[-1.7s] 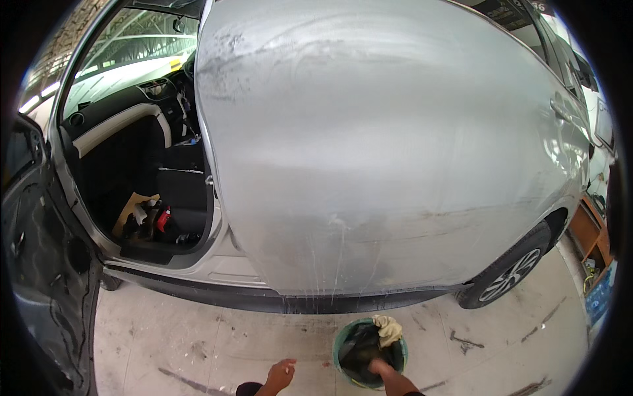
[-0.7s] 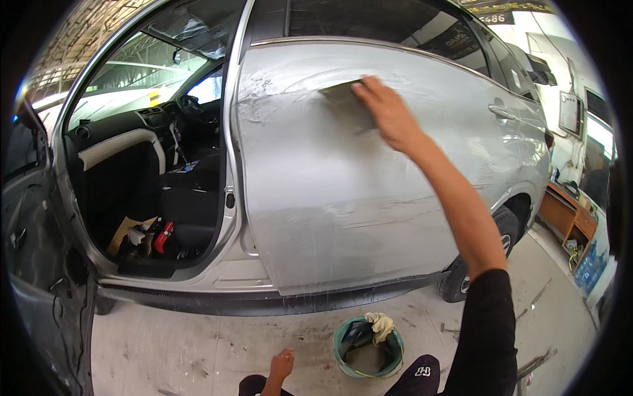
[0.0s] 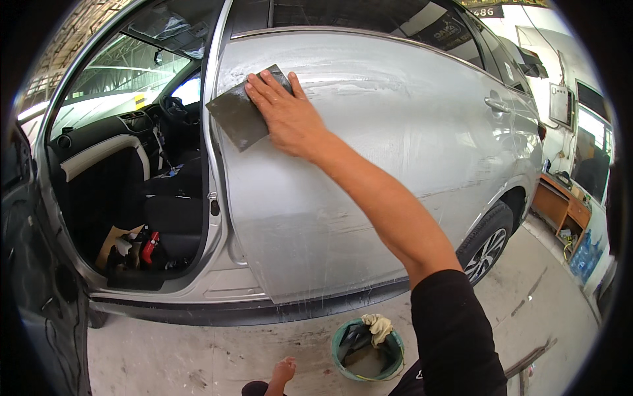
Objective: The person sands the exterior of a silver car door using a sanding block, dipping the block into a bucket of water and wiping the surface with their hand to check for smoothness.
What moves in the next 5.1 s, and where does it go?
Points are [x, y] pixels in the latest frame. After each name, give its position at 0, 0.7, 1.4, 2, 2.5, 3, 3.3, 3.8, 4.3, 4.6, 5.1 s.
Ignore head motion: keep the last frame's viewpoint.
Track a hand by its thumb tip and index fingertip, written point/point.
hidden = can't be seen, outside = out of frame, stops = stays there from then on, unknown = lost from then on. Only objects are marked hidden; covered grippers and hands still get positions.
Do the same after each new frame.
dark grey sandpaper sheet on a sanding block: [247, 109] [352, 60] [259, 93] [302, 76] [232, 72] [215, 114] [221, 90] [217, 101] [226, 63] [272, 111] [223, 105]
right hand: [279, 110]/[257, 87] [346, 74]/[337, 49] [280, 102]/[262, 77] [327, 89]/[313, 60] [252, 87]/[236, 58] [243, 113]/[218, 88] [246, 96]/[224, 68] [242, 104]/[217, 78] [251, 81]/[237, 50] [299, 112]/[270, 84] [256, 112]/[229, 80]

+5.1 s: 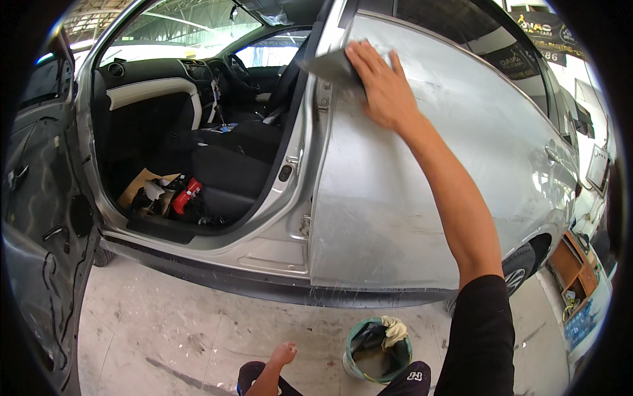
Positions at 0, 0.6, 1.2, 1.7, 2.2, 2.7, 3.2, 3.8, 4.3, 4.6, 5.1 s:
dark grey sandpaper sheet on a sanding block: [336, 71] [335, 70] [352, 81] [360, 67] [337, 95] [335, 64] [334, 62] [332, 50] [348, 115] [352, 93] [312, 106]
right hand: [366, 89]/[351, 50] [358, 84]/[356, 46] [376, 92]/[368, 55] [387, 97]/[372, 55] [369, 98]/[351, 66] [359, 72]/[338, 53] [348, 70]/[336, 49] [339, 59]/[335, 42] [349, 113]/[331, 101] [358, 93]/[342, 77] [340, 92]/[330, 78]

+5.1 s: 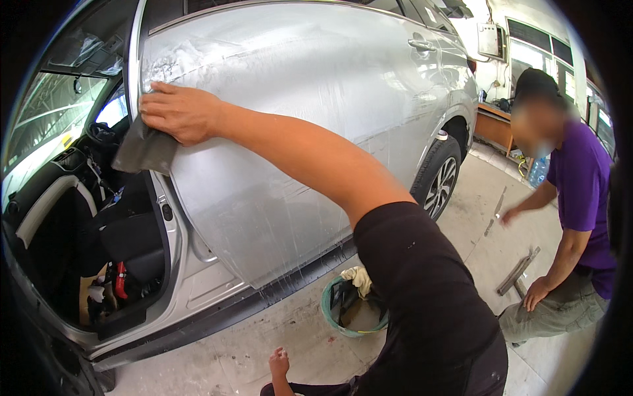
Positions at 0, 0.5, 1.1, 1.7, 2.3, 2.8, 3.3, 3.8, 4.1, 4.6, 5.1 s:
dark grey sandpaper sheet on a sanding block: [146, 147] [129, 61] [194, 193] [137, 143] [149, 138] [161, 140] [162, 129] [167, 140] [137, 149] [349, 305] [350, 315]
left hand: [284, 353]/[281, 350] [286, 348]/[282, 346] [286, 347]/[281, 344] [288, 350]/[283, 348] [287, 351]/[283, 348] [286, 350]/[282, 347] [284, 353]/[279, 350] [285, 352]/[281, 349] [288, 352]/[284, 348] [267, 382]/[259, 377] [282, 384]/[273, 380]
right hand: [163, 117]/[148, 112] [152, 76]/[143, 67] [208, 166]/[177, 156] [168, 132]/[148, 106] [179, 129]/[159, 104] [187, 119]/[151, 106] [193, 116]/[165, 96] [194, 122]/[172, 100] [170, 143]/[149, 120] [357, 304]/[351, 299] [357, 314]/[357, 310]

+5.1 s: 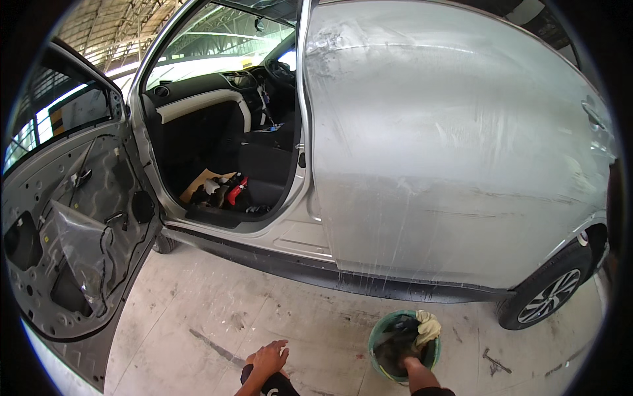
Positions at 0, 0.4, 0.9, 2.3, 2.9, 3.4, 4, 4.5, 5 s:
dark grey sandpaper sheet on a sanding block: [396, 351] [407, 212] [325, 104] [330, 99] [337, 92] [345, 88] [333, 93] [314, 91] [326, 89]
left hand: [289, 350]/[287, 342] [303, 337]/[301, 329] [305, 332]/[303, 326] [300, 331]/[298, 325] [298, 332]/[296, 327] [301, 332]/[298, 326] [302, 334]/[299, 327] [303, 333]/[300, 327] [303, 329]/[301, 322]
right hand: [402, 355]/[405, 352] [422, 216]/[395, 196] [351, 97]/[333, 72] [364, 88]/[336, 66] [371, 84]/[331, 63] [379, 76]/[330, 60] [365, 78]/[325, 63] [344, 80]/[318, 62] [351, 72]/[328, 52]

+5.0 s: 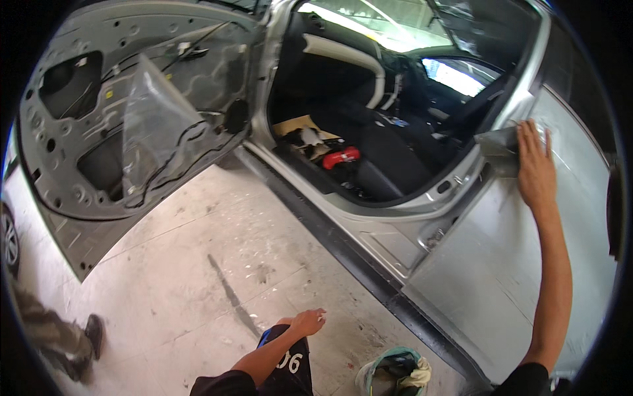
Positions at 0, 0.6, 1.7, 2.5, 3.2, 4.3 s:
dark grey sandpaper sheet on a sanding block: [502, 149] [508, 140] [477, 211] [482, 199] [591, 248] [506, 203]
left hand: [325, 320]/[325, 312] [323, 319]/[323, 312] [319, 316]/[319, 311] [317, 316]/[318, 310] [305, 304]/[309, 299] [340, 298]/[349, 292]
right hand: [528, 155]/[523, 124] [531, 144]/[518, 122] [500, 214]/[486, 187] [497, 215]/[494, 184] [590, 251]/[603, 246] [516, 227]/[523, 195]

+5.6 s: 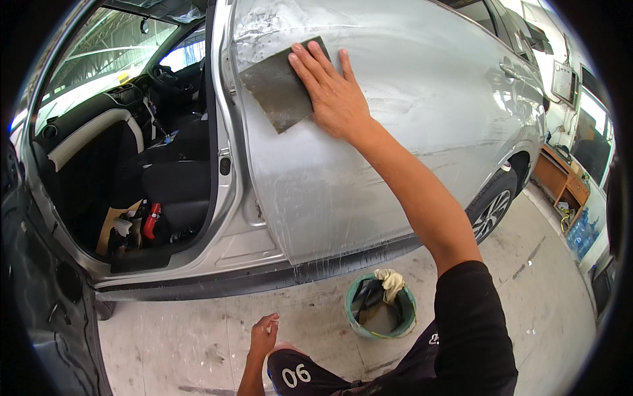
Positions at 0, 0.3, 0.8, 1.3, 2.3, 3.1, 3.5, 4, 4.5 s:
dark grey sandpaper sheet on a sanding block: [282, 87] [280, 81] [308, 64] [364, 52] [349, 106] [295, 59] [243, 135] [235, 156] [257, 105]
left hand: [275, 324]/[275, 316] [283, 332]/[283, 325] [293, 335]/[291, 328] [284, 342]/[283, 337] [291, 337]/[290, 333] [289, 334]/[287, 329] [289, 334]/[287, 330] [292, 331]/[290, 327] [293, 332]/[292, 327]
right hand: [321, 87]/[294, 56] [319, 87]/[293, 56] [349, 71]/[319, 39] [382, 69]/[369, 33] [368, 105]/[346, 77] [334, 63]/[302, 33] [280, 128]/[245, 106] [269, 150]/[234, 128] [294, 107]/[270, 75]

